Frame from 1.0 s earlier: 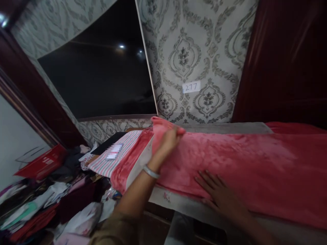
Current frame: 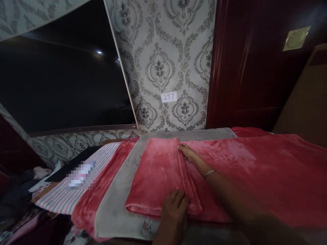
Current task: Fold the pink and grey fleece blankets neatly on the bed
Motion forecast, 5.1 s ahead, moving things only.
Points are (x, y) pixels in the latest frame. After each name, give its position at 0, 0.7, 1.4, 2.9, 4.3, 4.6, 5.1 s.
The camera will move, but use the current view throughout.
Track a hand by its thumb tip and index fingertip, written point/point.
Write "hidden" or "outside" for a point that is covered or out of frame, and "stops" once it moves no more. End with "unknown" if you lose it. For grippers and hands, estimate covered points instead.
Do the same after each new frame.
pink fleece blanket: (232, 176) (239, 176) (249, 173) (242, 173) (238, 175) (240, 175) (235, 174)
left hand: (179, 210)/(192, 199) (202, 209)/(207, 207) (204, 210)/(212, 203) (209, 211)/(210, 200) (137, 203)/(139, 185) (135, 205)/(141, 190) (138, 187)/(139, 174)
right hand: (176, 148)/(175, 146) (187, 146)/(188, 139) unknown

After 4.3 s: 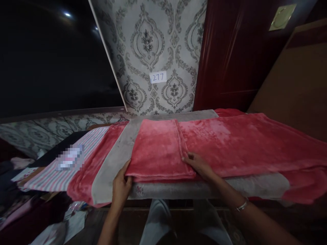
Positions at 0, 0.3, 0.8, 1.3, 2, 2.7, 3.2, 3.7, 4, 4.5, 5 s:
left hand: (129, 175)/(130, 162) (127, 177)/(132, 165) (129, 162)/(129, 152) (153, 161)/(149, 150) (156, 132)/(152, 127) (156, 127)/(150, 124) (156, 126)/(152, 124) (157, 133)/(153, 128) (157, 132)/(153, 128) (156, 138)/(154, 132) (156, 157)/(152, 145)

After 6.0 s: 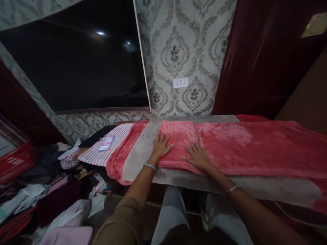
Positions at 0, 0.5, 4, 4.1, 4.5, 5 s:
pink fleece blanket: (232, 146) (232, 146) (232, 146) (232, 146) (232, 146) (206, 146)
right hand: (183, 157)/(184, 146) (181, 156)/(183, 143) (152, 161)/(152, 148) (154, 166)/(155, 151) (163, 174)/(161, 159) (186, 176)/(178, 163)

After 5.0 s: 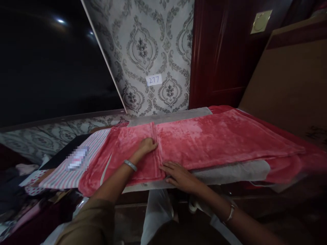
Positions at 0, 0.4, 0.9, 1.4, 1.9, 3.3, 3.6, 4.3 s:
pink fleece blanket: (184, 143) (183, 144) (186, 144) (184, 143) (181, 138) (181, 138) (180, 137) (179, 133)
left hand: (156, 144)/(153, 146) (155, 144)/(155, 146) (156, 144)/(155, 147) (152, 133)/(152, 134) (156, 135)/(155, 130) unknown
right hand: (166, 181)/(158, 168) (160, 180)/(152, 173) (154, 175)/(153, 175) (157, 179)/(155, 179) (171, 159)/(169, 152) (285, 141)/(294, 138) (285, 140)/(291, 143) (229, 132)/(225, 128)

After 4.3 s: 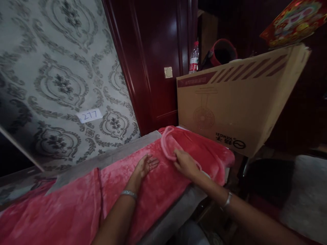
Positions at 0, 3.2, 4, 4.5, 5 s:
pink fleece blanket: (125, 185) (109, 211) (106, 211) (106, 210) (107, 209)
left hand: (148, 154)/(152, 155) (124, 161)/(124, 158) (133, 205)/(134, 202) (132, 222)/(134, 221) (134, 230)/(143, 221)
right hand: (176, 161)/(172, 157) (145, 226)/(134, 219) (175, 195)/(182, 178) (185, 183)/(179, 175) (187, 186)/(179, 175)

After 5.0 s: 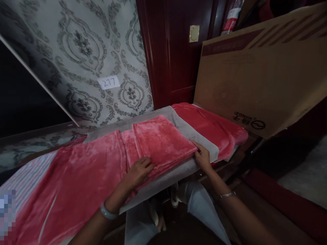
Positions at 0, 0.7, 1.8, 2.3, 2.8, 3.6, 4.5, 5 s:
pink fleece blanket: (131, 155) (130, 157) (134, 161) (133, 158) (133, 160) (133, 160) (134, 165) (134, 166)
left hand: (150, 171)/(157, 167) (151, 177)/(155, 174) (134, 129)/(129, 125) (141, 129)/(139, 123) (136, 133)/(132, 128) (138, 130)/(133, 124) (148, 138)/(141, 130) (142, 134)/(137, 129)
right hand: (195, 151)/(188, 142) (197, 151)/(192, 143) (161, 168)/(156, 155) (161, 167)/(156, 155) (158, 181)/(144, 169) (152, 181)/(143, 173) (157, 120)/(159, 121) (159, 121)/(162, 122)

